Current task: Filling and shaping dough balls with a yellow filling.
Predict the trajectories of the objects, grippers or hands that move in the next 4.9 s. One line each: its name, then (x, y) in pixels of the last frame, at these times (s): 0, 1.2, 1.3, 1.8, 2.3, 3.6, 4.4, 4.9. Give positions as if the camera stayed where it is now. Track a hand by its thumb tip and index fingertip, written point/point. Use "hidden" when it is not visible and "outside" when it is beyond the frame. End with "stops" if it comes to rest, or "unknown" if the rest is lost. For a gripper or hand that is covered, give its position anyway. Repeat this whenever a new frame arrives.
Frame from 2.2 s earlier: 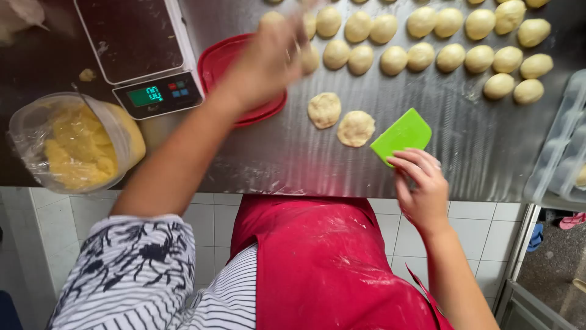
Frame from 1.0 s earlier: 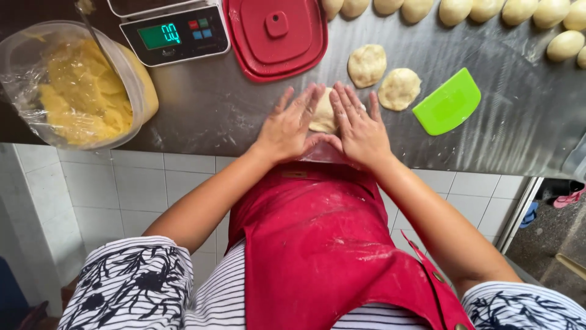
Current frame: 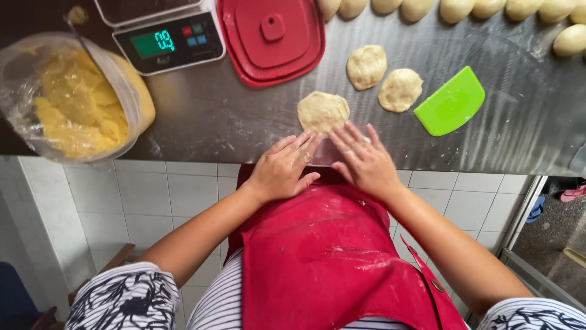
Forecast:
pale dough piece: (400, 90) (400, 90) (400, 90) (419, 81) (410, 88) (412, 119) (400, 112) (388, 110)
pale dough piece: (366, 67) (379, 58) (377, 67) (370, 56) stops
left hand: (320, 172)/(319, 130) (367, 121)/(369, 69) (366, 132)/(363, 79) (400, 132)/(413, 85) (397, 100)/(417, 55) (388, 153)/(407, 114) (381, 155)/(406, 123) (378, 129)/(391, 91)
right hand: (336, 160)/(337, 127) (373, 112)/(389, 71) (373, 114)/(391, 74) (403, 110)/(426, 71) (418, 91)/(422, 79) (399, 162)/(415, 130) (395, 158)/(407, 128) (395, 148)/(406, 117)

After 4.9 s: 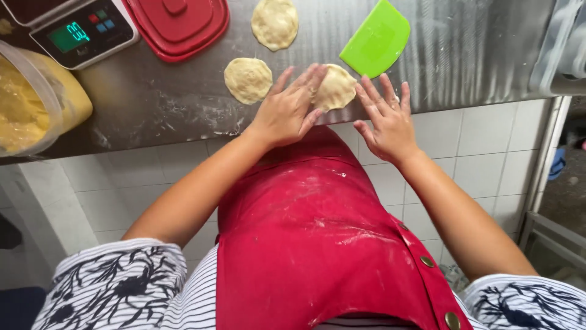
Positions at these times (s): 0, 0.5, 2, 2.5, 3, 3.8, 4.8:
metal spoon: hidden hidden (76, 157) (304, 161) (400, 163) (407, 147) (411, 104)
pale dough piece: (333, 87) (358, 120) (358, 120) (358, 120) (358, 120) (358, 120) (339, 136)
left hand: (321, 111)/(322, 68) (209, 180)/(148, 157) (86, 232)/outside (253, 244)/(217, 202) (347, 188)/(370, 144) (347, 182)/(367, 137) (322, 145)/(327, 115)
right hand: (350, 126)/(353, 90) (266, 130)/(261, 107) (15, 156)/(26, 148) (356, 185)/(341, 179) (441, 186)/(426, 179) (457, 172)/(441, 168) (440, 130)/(458, 124)

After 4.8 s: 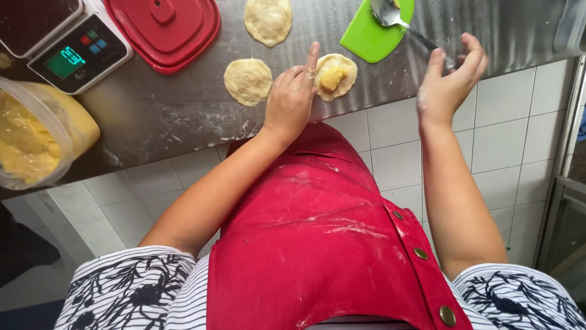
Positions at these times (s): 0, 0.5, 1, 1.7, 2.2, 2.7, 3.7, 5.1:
metal spoon: (412, 32) (397, 43) stops
pale dough piece: (334, 77) (321, 76) (334, 71) (340, 85) (347, 87) (343, 86) (343, 90) (343, 96)
left hand: (317, 90)/(315, 48) (301, 89)/(280, 40) (327, 95)/(306, 49) (338, 70)/(371, 28) (336, 94)/(355, 49) (348, 94)/(367, 58) (346, 102)/(353, 72) (343, 102)/(355, 68)
right hand: (445, 49)/(466, 38) (338, 79)/(347, 75) (342, 86)/(342, 78) (352, 95)/(352, 93) (357, 91)/(357, 86) (348, 88)/(372, 68) (352, 104)/(350, 91) (352, 102)/(356, 88)

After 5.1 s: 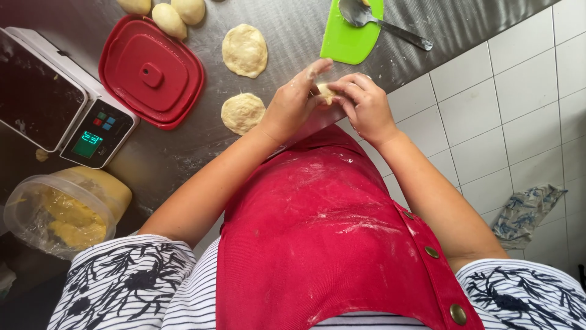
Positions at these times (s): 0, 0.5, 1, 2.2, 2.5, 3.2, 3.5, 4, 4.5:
pale dough piece: (326, 93) (327, 94) (327, 97) (328, 106) (341, 103) (450, 24) outside outside outside
left hand: (325, 100)/(328, 63) (324, 100)/(319, 64) (321, 109)/(323, 82) (313, 95)/(316, 77) (330, 95)/(323, 53) (429, 26)/outside (488, 2)/outside outside outside
right hand: (335, 98)/(334, 83) (326, 110)/(329, 91) (333, 107)/(340, 81) (337, 109)/(338, 96) (343, 120)/(345, 91) (459, 37)/(475, 20) (540, 21)/outside outside outside

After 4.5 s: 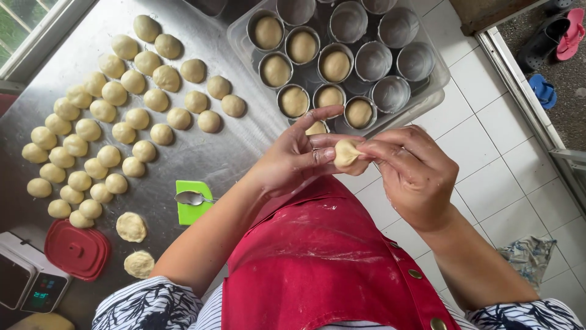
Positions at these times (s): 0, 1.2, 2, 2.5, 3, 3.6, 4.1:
pale dough piece: (350, 156) (309, 3) (304, 3) (305, 2) hidden hidden hidden
pale dough piece: (131, 227) (131, 227) (131, 227) (131, 227) (131, 227) (121, 267) (139, 254)
left hand: (333, 151)/(342, 107) outside (283, 3)/outside (178, 121)/(123, 83) (79, 257)/(39, 259) (193, 255)/(164, 247) (200, 256)/(164, 241)
right hand: (363, 154)/(361, 144) (431, 87)/(447, 68) (336, 31)/(308, 8) (322, 18)/(302, 10) (296, 126)/(268, 99) (191, 254)/(169, 233) (193, 235)/(172, 213)

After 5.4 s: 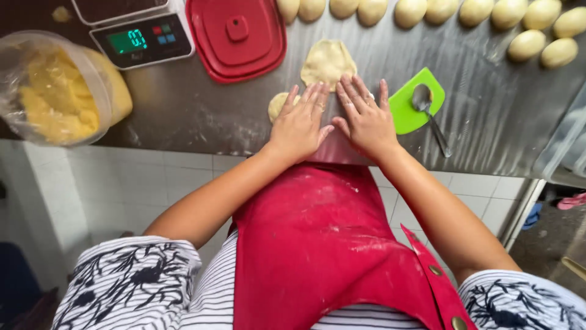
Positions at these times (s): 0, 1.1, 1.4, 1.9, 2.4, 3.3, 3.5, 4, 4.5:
metal spoon: (431, 118) (161, 106) (19, 130) (63, 136) (130, 115) (374, 110) (380, 113) (384, 113) (427, 132)
pale dough piece: (329, 64) (334, 93) stops
left hand: (329, 130)/(324, 89) (98, 180)/outside (110, 183)/outside (104, 183)/outside (136, 202)/(36, 173) (334, 142)/(356, 86) (334, 143)/(350, 85) (343, 158)/(354, 101) (304, 94)/(315, 60)
right hand: (332, 125)/(338, 89) (212, 100)/(181, 100) (38, 123)/(28, 118) (80, 119)/(75, 119) (172, 105)/(173, 105) (391, 116)/(391, 117) (396, 121)/(397, 121) (408, 117)/(411, 118) (434, 140)/(441, 138)

